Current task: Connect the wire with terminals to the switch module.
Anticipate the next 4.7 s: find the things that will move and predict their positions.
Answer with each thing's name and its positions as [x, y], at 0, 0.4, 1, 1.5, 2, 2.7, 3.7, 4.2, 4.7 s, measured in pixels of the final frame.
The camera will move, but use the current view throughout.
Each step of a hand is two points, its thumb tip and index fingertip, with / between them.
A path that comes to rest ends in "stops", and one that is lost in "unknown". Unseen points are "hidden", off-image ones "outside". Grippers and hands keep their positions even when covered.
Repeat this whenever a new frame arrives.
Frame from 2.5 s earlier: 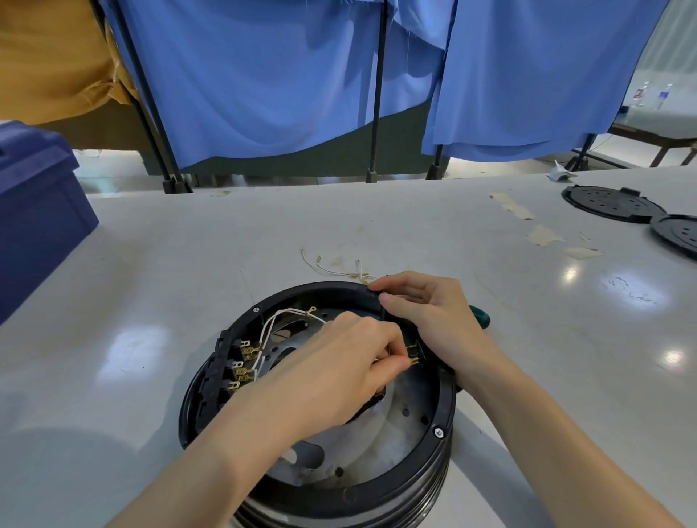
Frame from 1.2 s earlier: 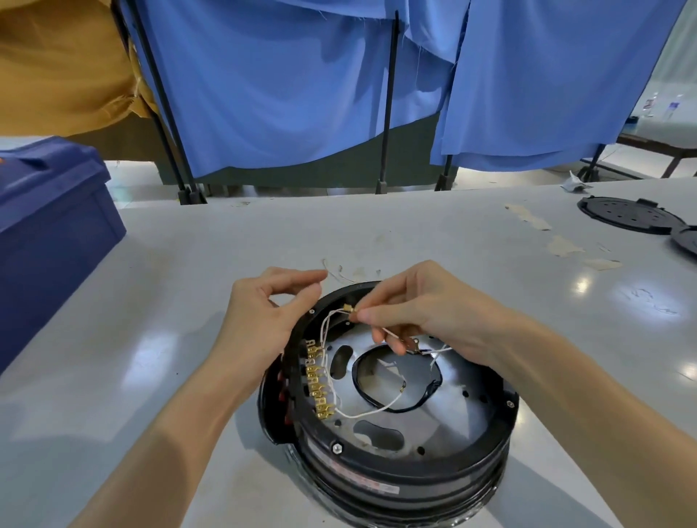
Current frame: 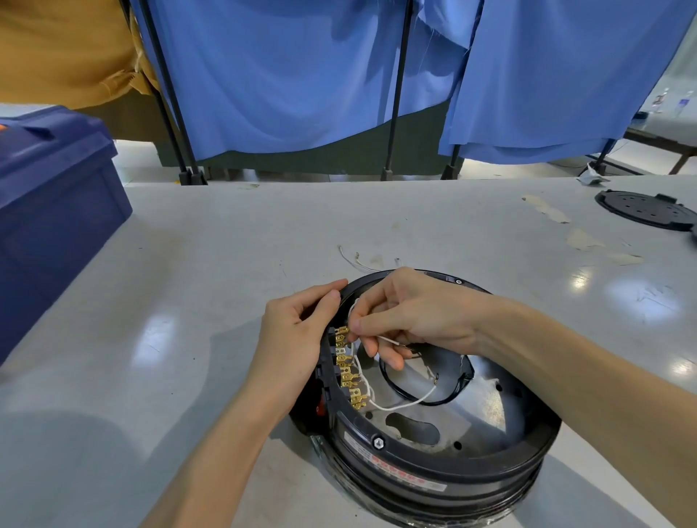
round black appliance base with switch module: [427, 394] [427, 392] [428, 393] [428, 391] [429, 394] [429, 393] [428, 390] [425, 387] [422, 372]
long white wire with brass terminals: [390, 341] [405, 324] [357, 314] [354, 311] [353, 314] [349, 329] [418, 319] stops
left hand: [336, 291]/[348, 280] [372, 311]/[367, 288] [358, 293]/[360, 316] [325, 279]/[350, 282] [324, 287]/[354, 288] [325, 284]/[360, 292] [336, 282]/[285, 347] [321, 275]/[290, 335] [377, 278]/[383, 287]
right hand: [350, 331]/[354, 342] [367, 317]/[370, 330] [360, 312]/[366, 310] [355, 329]/[365, 336] [356, 325]/[363, 334] [348, 320]/[352, 330] [375, 282]/[360, 273] [372, 276]/[354, 274] [419, 242]/[411, 243]

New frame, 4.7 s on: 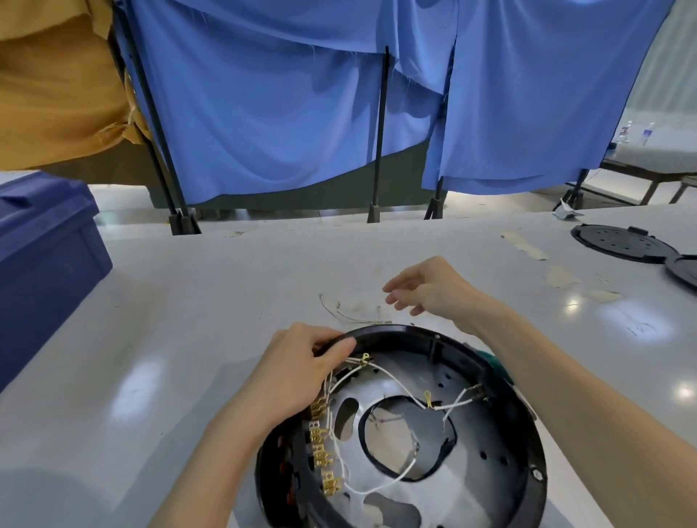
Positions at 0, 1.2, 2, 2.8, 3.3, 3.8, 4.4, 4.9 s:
round black appliance base with switch module: [401, 441] [400, 433] [399, 449] [399, 449] [407, 461] [407, 463] stops
short white wire with ring terminal: [351, 317] [364, 305] [359, 326] [378, 389] [336, 444] stops
left hand: [353, 337]/[360, 345] [353, 335]/[360, 340] [343, 326]/[342, 322] [318, 351]/[324, 332] [302, 363]/[319, 344] [300, 363]/[320, 343] [300, 363]/[321, 343] [300, 363]/[324, 348]
right hand: [397, 293]/[389, 294] [386, 298]/[387, 306] [380, 336]/[368, 321] [367, 370]/[356, 368] [332, 424]/[329, 407] [334, 425]/[330, 410] [333, 425]/[329, 427] [335, 419]/[332, 427]

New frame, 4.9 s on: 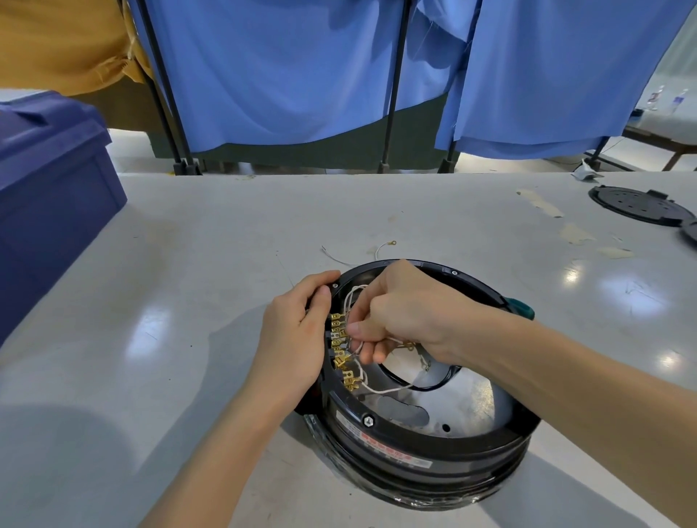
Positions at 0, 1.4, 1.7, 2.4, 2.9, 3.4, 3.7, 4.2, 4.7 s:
short white wire with ring terminal: [359, 347] [384, 344] [386, 345] [376, 339] [364, 350] [363, 347] [366, 346] [365, 347] hidden
left hand: [323, 285]/[347, 272] [331, 283]/[353, 272] [323, 338]/[347, 308] [336, 331]/[350, 324] [348, 350]/[348, 328] stops
right hand: [356, 335]/[355, 339] [348, 338]/[352, 335] [353, 346]/[352, 341] [365, 335]/[367, 327] [348, 363]/[361, 355] [354, 362]/[357, 354] [365, 355]/[376, 358] [373, 356]/[380, 362] [368, 359]/[377, 360]

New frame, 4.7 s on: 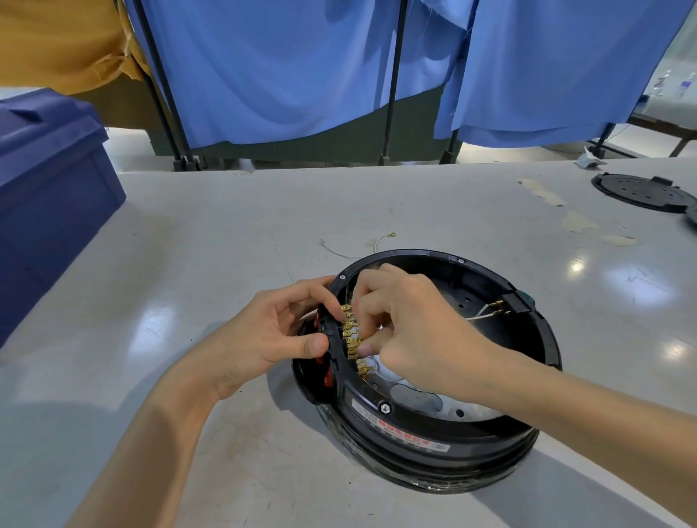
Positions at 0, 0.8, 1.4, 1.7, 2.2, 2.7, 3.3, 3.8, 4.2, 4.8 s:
round black appliance base with switch module: [429, 370] [428, 363] [409, 343] [404, 331] [404, 330] [401, 337] [406, 352] stops
white wire with brass spade terminal: [379, 240] [379, 240] [379, 240] [379, 240] [378, 236] [385, 177] [351, 267] [338, 263] [455, 302] [452, 280]
left hand: [342, 342]/[344, 322] [350, 327]/[345, 317] [337, 306]/[338, 261] [331, 298]/[334, 254] [328, 299]/[333, 255] [341, 311]/[332, 260] [343, 234]/[341, 222] [342, 242]/[352, 241] [435, 301]/[430, 312] [431, 282]/[445, 296]
right hand: [367, 350]/[375, 350] [346, 333]/[360, 336] [402, 238]/[389, 238] [389, 239]/[370, 239] [394, 235]/[393, 241] [385, 199]/[375, 206] [346, 280]/[341, 294] [374, 247]/[361, 258] [436, 231]/[430, 240] [460, 280]/[452, 267]

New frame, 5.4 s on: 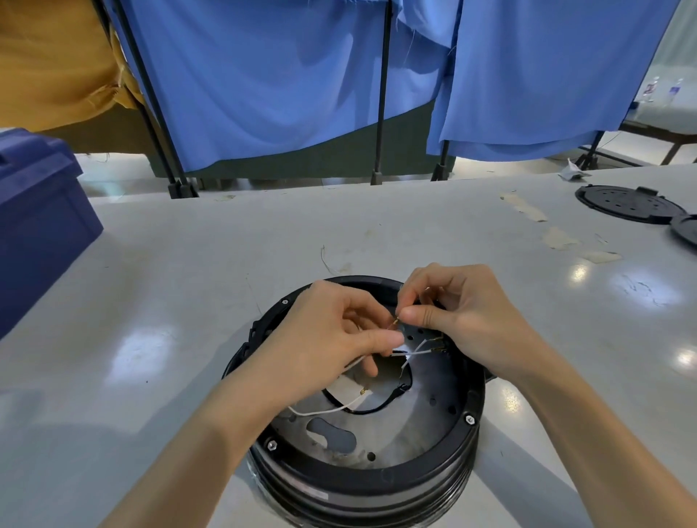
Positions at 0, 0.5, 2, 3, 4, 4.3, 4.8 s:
round black appliance base with switch module: [357, 401] [355, 401] [357, 404] [355, 400] [327, 401] [320, 394] [324, 393]
white wire with brass spade terminal: [390, 327] [406, 349] [441, 358] [360, 361] [329, 360] stops
left hand: [402, 338]/[397, 335] [403, 344]/[408, 357] [433, 347]/[435, 356] [427, 344]/[430, 334] [327, 284]/[316, 262] [322, 282]/[316, 276] [318, 284]/[313, 279]
right hand: [399, 311]/[403, 313] [414, 280]/[403, 287] [423, 288]/[403, 291] [420, 292]/[403, 290] [391, 290]/[374, 296] [370, 269]/[369, 268] [367, 275]/[369, 281]

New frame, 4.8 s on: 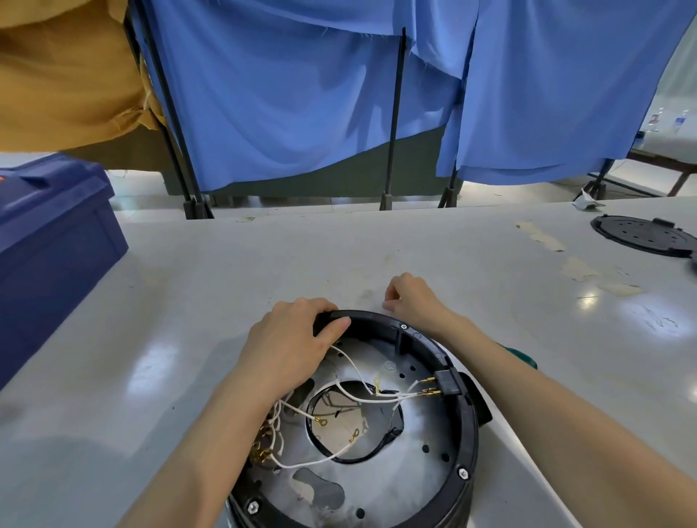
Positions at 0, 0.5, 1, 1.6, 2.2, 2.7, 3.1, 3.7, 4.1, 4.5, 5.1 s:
round black appliance base with switch module: [355, 427] [352, 441] [352, 441] [380, 413] [387, 414] [386, 417] [386, 419] [385, 420] [390, 420] [394, 419] [392, 412]
curved white wire with brass terminals: [368, 299] [371, 298] [393, 313] [427, 341] [417, 414] [417, 421] [326, 408] [322, 406] [327, 407] [332, 404] [340, 399]
left hand: [347, 314]/[340, 307] [354, 304]/[360, 288] [399, 340]/[403, 331] [351, 328]/[327, 297] [298, 338]/[305, 314] [294, 350]/[311, 328] [293, 354]/[312, 334] [293, 350]/[315, 329] [299, 334]/[323, 310] [316, 328]/[330, 303] [308, 345]/[322, 319]
right hand: [389, 302]/[391, 308] [383, 297]/[388, 291] [391, 285]/[385, 289] [403, 296]/[403, 308] [339, 402]/[342, 413] [340, 410]/[342, 421] [331, 399]/[333, 419] [331, 394]/[333, 416] [335, 399]/[336, 411] [354, 380]/[340, 388] [335, 398]/[342, 397]

